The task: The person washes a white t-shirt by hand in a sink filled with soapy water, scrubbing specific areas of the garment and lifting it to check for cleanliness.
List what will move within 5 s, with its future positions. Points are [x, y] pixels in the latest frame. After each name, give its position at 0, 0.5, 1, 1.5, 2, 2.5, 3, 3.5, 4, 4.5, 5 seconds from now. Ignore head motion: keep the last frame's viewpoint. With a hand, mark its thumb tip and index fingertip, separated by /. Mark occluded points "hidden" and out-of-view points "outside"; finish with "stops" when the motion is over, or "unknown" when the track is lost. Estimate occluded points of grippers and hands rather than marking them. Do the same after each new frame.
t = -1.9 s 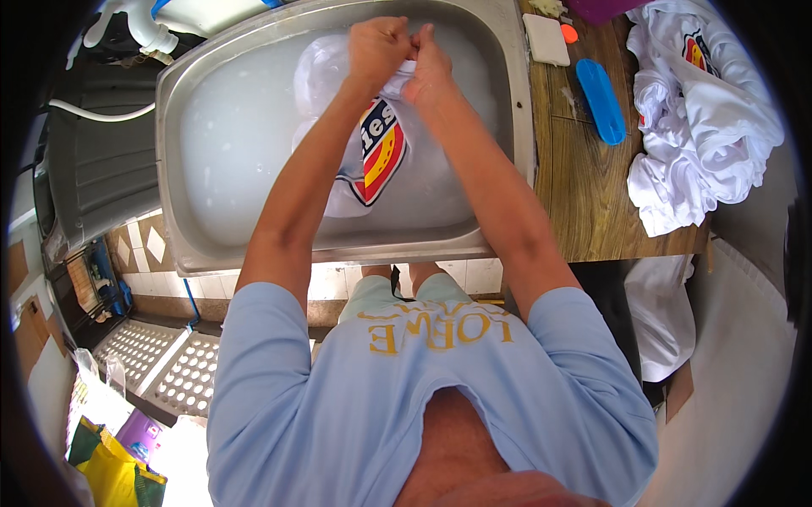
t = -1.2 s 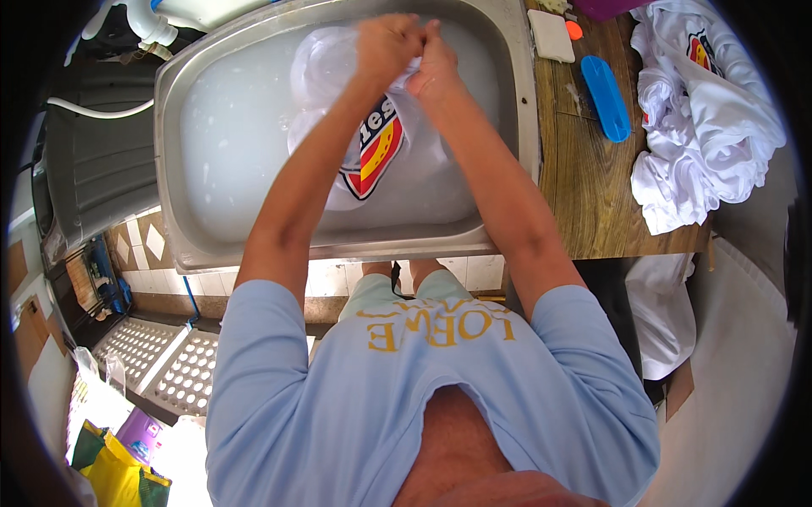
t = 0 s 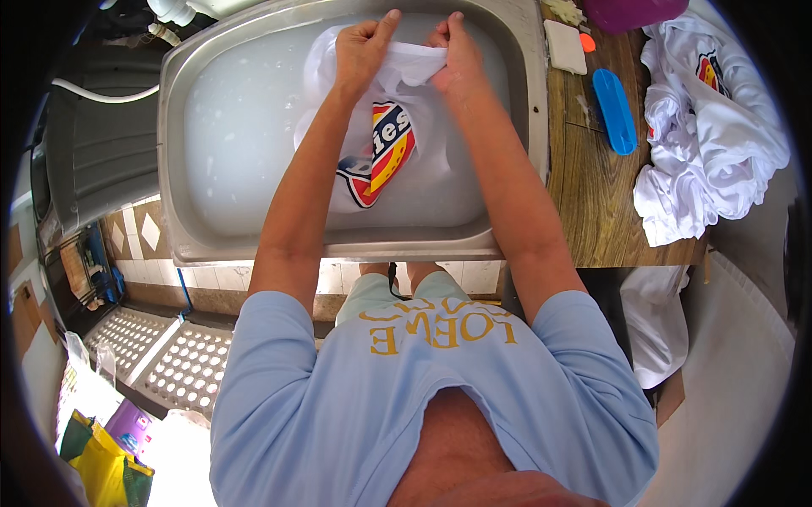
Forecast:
left hand: [398, 21]/[380, 50] [373, 60]/[369, 45] [383, 28]/[380, 25] [369, 49]/[374, 47] [374, 59]/[374, 57] [365, 49]/[370, 45] [368, 49]/[370, 44] [368, 54]/[368, 46] [358, 50]/[362, 49] [359, 53]/[364, 53] [353, 50]/[357, 51]
right hand: [452, 15]/[437, 29] [414, 46]/[422, 37] [406, 38]/[402, 40] [385, 45]/[382, 43] [389, 62]/[391, 58] [380, 48]/[379, 45] [382, 46]/[379, 41] [382, 52]/[381, 52] [371, 46]/[372, 46] stops

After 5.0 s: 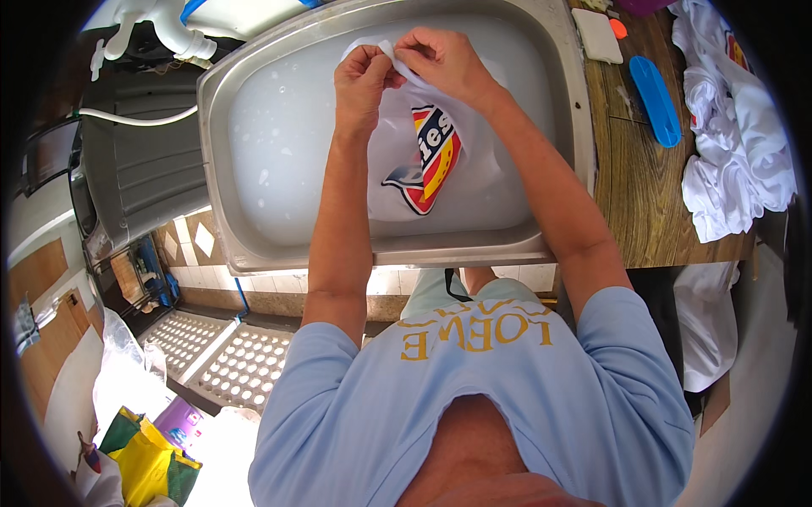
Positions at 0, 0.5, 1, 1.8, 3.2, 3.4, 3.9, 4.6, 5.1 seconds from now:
white t-shirt with colorful logo: [425, 137] [422, 139] [421, 138] [419, 138] [424, 138] [427, 137] [425, 135] [430, 131] [435, 122]
left hand: [388, 57]/[392, 58] [389, 56]/[390, 60] [392, 56]/[396, 54] [393, 50]/[398, 48] [419, 65]/[422, 64] [424, 65]/[424, 64] [404, 55]/[412, 52] [405, 62]/[403, 52] [436, 72]/[429, 52]
right hand: [403, 54]/[402, 52] [405, 61]/[405, 57] [410, 51]/[405, 51] [413, 39]/[401, 38] [437, 67]/[439, 64] [439, 67]/[437, 66] [423, 58]/[423, 59] [467, 45]/[470, 37] [473, 19]/[464, 6]

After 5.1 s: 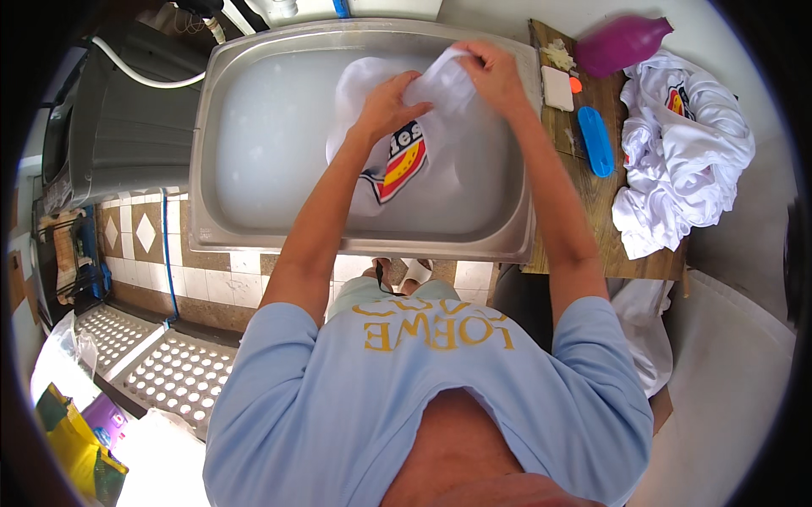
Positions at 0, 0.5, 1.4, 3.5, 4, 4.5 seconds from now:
white t-shirt with colorful logo: [409, 139] [421, 151] [436, 154] hidden [411, 123] [386, 144]
left hand: [419, 98]/[417, 80] [409, 125]/[403, 117] [368, 118]/[339, 105] unknown
right hand: [463, 60]/[458, 49] [520, 84]/[511, 84] [564, 94]/[544, 70] unknown

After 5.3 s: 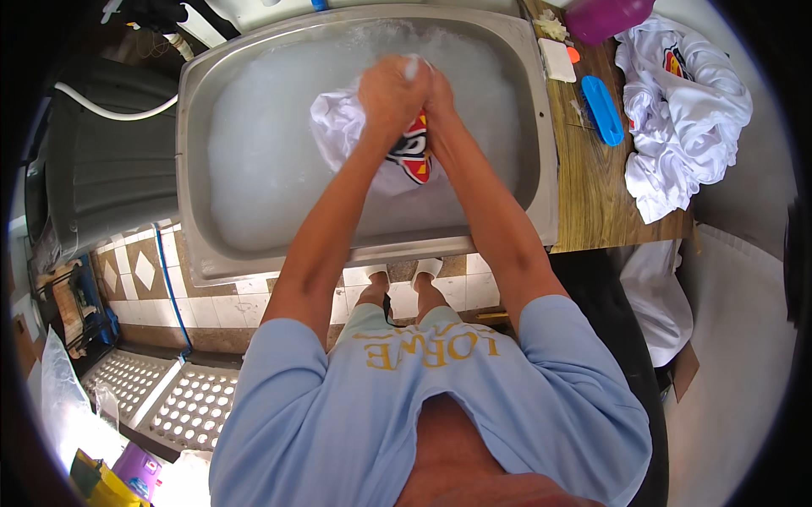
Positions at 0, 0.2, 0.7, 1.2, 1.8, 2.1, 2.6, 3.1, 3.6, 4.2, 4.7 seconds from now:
white t-shirt with colorful logo: [393, 139] [385, 134] [403, 121] [391, 99] [397, 79] [401, 80] [398, 69] [400, 87] [378, 92] [396, 102] [413, 115]
left hand: [427, 68]/[413, 70] [401, 59]/[390, 67] [377, 107]/[358, 73] [369, 107]/[334, 92] [394, 89]/[379, 78] [389, 86]/[378, 80] [408, 90]/[386, 81] [392, 89]/[375, 70] [436, 93]/[442, 87] [450, 103]/[456, 71] [463, 115]/[471, 64]
right hand: [412, 64]/[401, 65] [420, 56]/[407, 63] [419, 89]/[433, 87] [411, 105]/[407, 101] [404, 79]/[382, 76] [411, 77]/[388, 74] [400, 78]/[388, 75] [447, 80]/[452, 96] [451, 88]/[467, 64] [467, 102]/[481, 78] [501, 78]/[504, 61]

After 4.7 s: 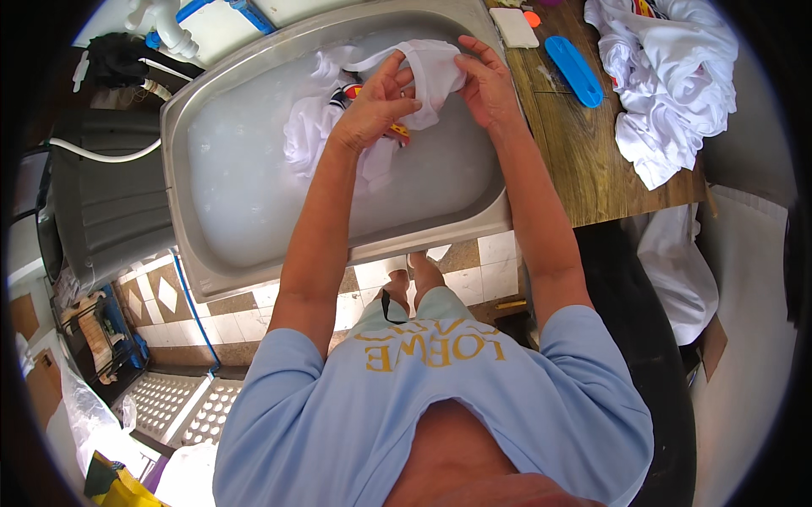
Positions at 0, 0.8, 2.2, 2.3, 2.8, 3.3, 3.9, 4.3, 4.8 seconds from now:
white t-shirt with colorful logo: [374, 114] [385, 115] [392, 112] [390, 112] [383, 116] [382, 128] [395, 118] [404, 115] [374, 118]
left hand: [420, 105]/[422, 51] [406, 95]/[399, 46] [336, 38]/[389, 55] [331, 38]/[381, 59] [388, 77]/[387, 82] [419, 126]/[416, 107] [439, 90]/[413, 43] [414, 84]/[413, 91] [348, 74]/[343, 96]
right hand: [459, 59]/[462, 41] [469, 70]/[472, 30] outside outside outside/[434, 1] [464, 39]/[443, 24] [534, 86]/[502, 48] outside outside

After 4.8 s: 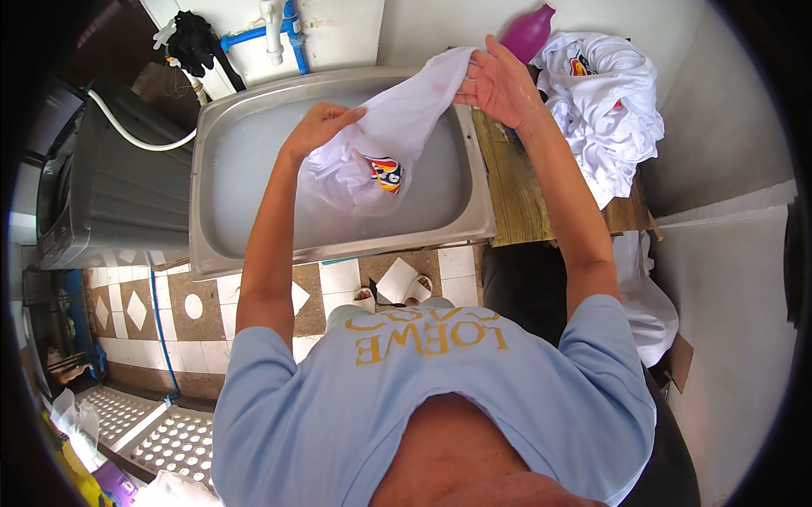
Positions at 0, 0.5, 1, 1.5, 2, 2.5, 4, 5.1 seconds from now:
white t-shirt with colorful logo: [378, 146] [378, 158] [375, 162] [385, 161] [374, 170] [376, 169] [408, 155] [402, 163]
left hand: [362, 115]/[355, 131] [405, 92]/[410, 92] [383, 102]/[388, 102] [406, 121]/[407, 123] [394, 141]/[393, 132] [396, 122]/[395, 125] [473, 103]/[472, 104] [504, 171]/[498, 144]
right hand: [489, 36]/[446, 54] [420, 67]/[400, 80] [405, 132]/[397, 133] [427, 130]/[422, 134] [410, 147]/[413, 147] [413, 130]/[409, 131] [472, 106]/[456, 97] [529, 137]/[542, 136]

